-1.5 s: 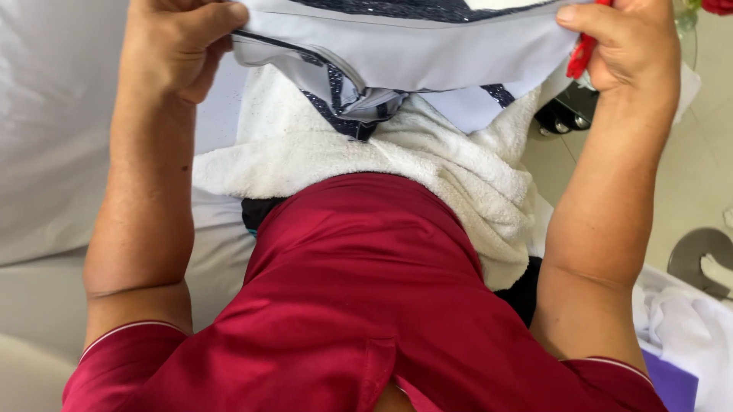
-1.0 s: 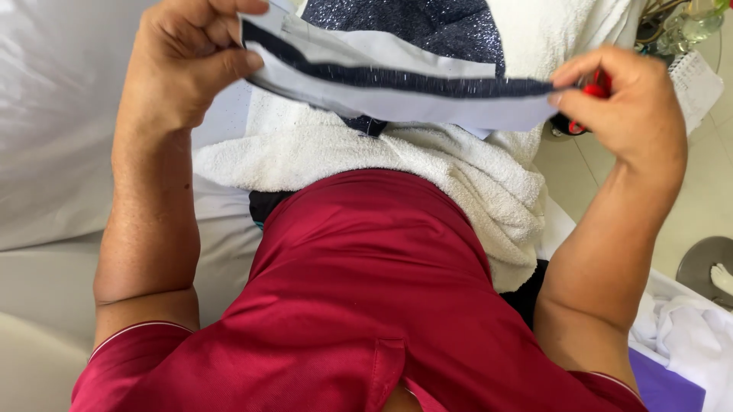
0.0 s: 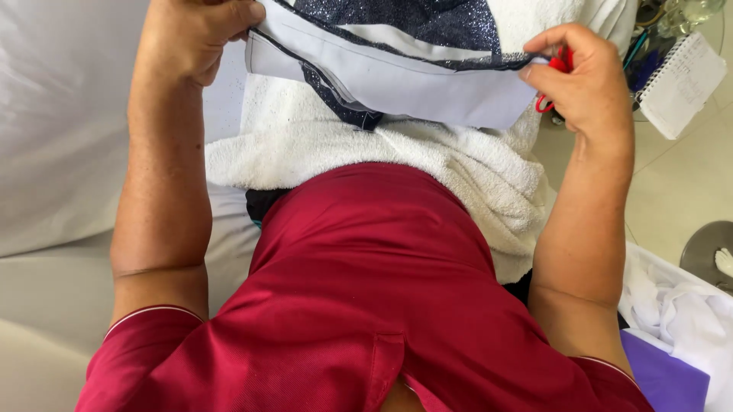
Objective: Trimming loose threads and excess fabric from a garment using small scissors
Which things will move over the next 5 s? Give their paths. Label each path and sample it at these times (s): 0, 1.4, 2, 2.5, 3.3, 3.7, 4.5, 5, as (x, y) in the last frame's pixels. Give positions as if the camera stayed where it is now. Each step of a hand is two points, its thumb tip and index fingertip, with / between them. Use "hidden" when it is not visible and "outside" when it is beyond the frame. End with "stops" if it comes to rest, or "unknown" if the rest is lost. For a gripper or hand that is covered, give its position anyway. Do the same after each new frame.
navy glitter garment with gray lining: (395, 57) (381, 44) (370, 25) (363, 41) (357, 40) (353, 39) (352, 36) (368, 55)
small red thread scissors: (558, 69) (496, 70) (430, 57) hidden hidden (376, 116) (381, 91) (513, 78)
left hand: (256, 9)/(212, 9) (248, 19)/outside (301, 84)/(314, 84) (320, 94)/(353, 91) (325, 94)/(324, 90) (328, 99)/(330, 94) (336, 106)/(336, 94) (296, 81)/(305, 70)
right hand: (525, 71)/(531, 47) (448, 84)/(453, 23) (441, 35)/(419, 32) (422, 76)/(393, 84) (384, 94)/(366, 95) (345, 106)/(325, 92) (343, 87)/(351, 94) (477, 96)/(458, 69)

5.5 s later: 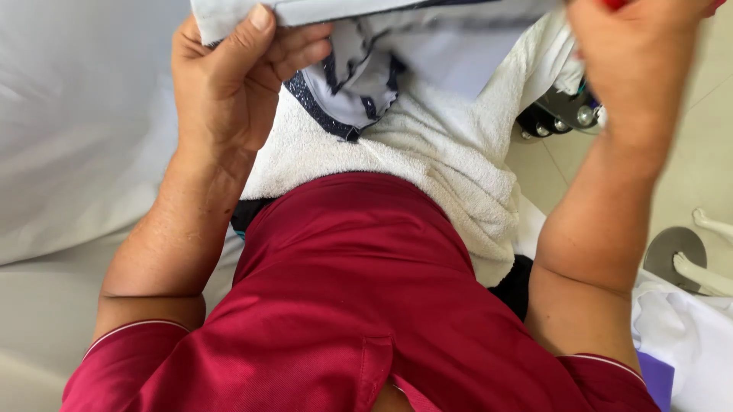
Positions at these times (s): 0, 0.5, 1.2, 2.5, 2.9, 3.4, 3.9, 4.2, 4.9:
navy glitter garment with gray lining: (384, 40) (380, 52) (371, 46) (368, 55) stops
small red thread scissors: (613, 3) (502, 96) (362, 105) (350, 112) stops
left hand: (269, 16)/(272, 7) (317, 93)/(322, 86) (318, 100)/(324, 97) stops
right hand: (587, 6)/(593, 21) (461, 93)/(475, 66) (344, 111)/(349, 97) (344, 116)/(339, 109) (344, 117)/(340, 108) (343, 116)/(341, 108) (344, 115)/(343, 110) (340, 117)/(339, 108) (342, 115)/(336, 104)

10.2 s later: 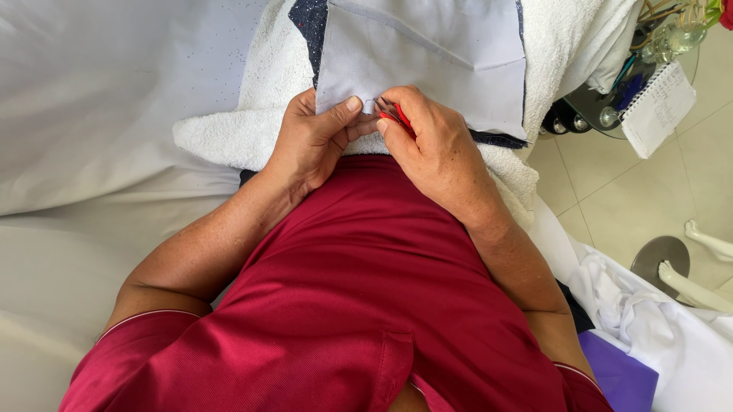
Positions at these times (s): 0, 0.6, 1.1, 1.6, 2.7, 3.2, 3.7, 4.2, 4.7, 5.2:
small red thread scissors: (396, 117) (396, 118) (399, 118) (402, 133) (404, 132) (403, 119) (399, 118) (402, 116) (404, 122) (404, 123)
left hand: (363, 99)/(364, 93) (364, 99)/(365, 95) (365, 101)/(366, 95) (361, 106)/(362, 107) (365, 110)/(367, 108) (362, 108)/(362, 98) stops

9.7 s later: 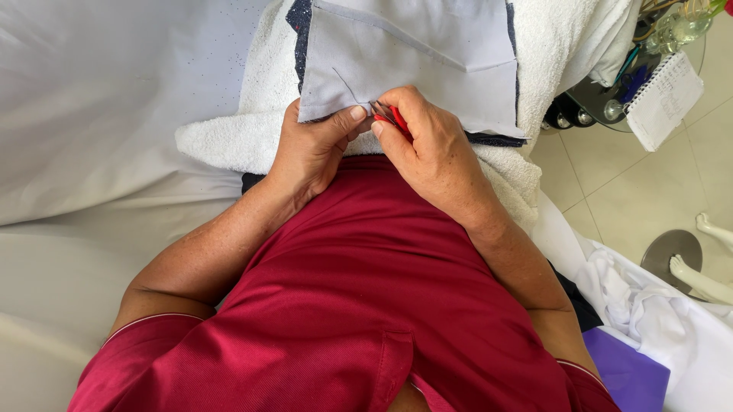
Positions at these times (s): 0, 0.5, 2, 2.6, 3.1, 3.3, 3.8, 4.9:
small red thread scissors: (391, 119) (390, 120) (409, 142) (391, 158) (398, 131) (402, 127) (395, 127) (397, 125)
right hand: (382, 121)/(381, 115) (376, 128)/(379, 109) (391, 123)/(392, 100) (373, 165)/(364, 144) (383, 138)/(376, 120) (387, 134)/(383, 119) stops

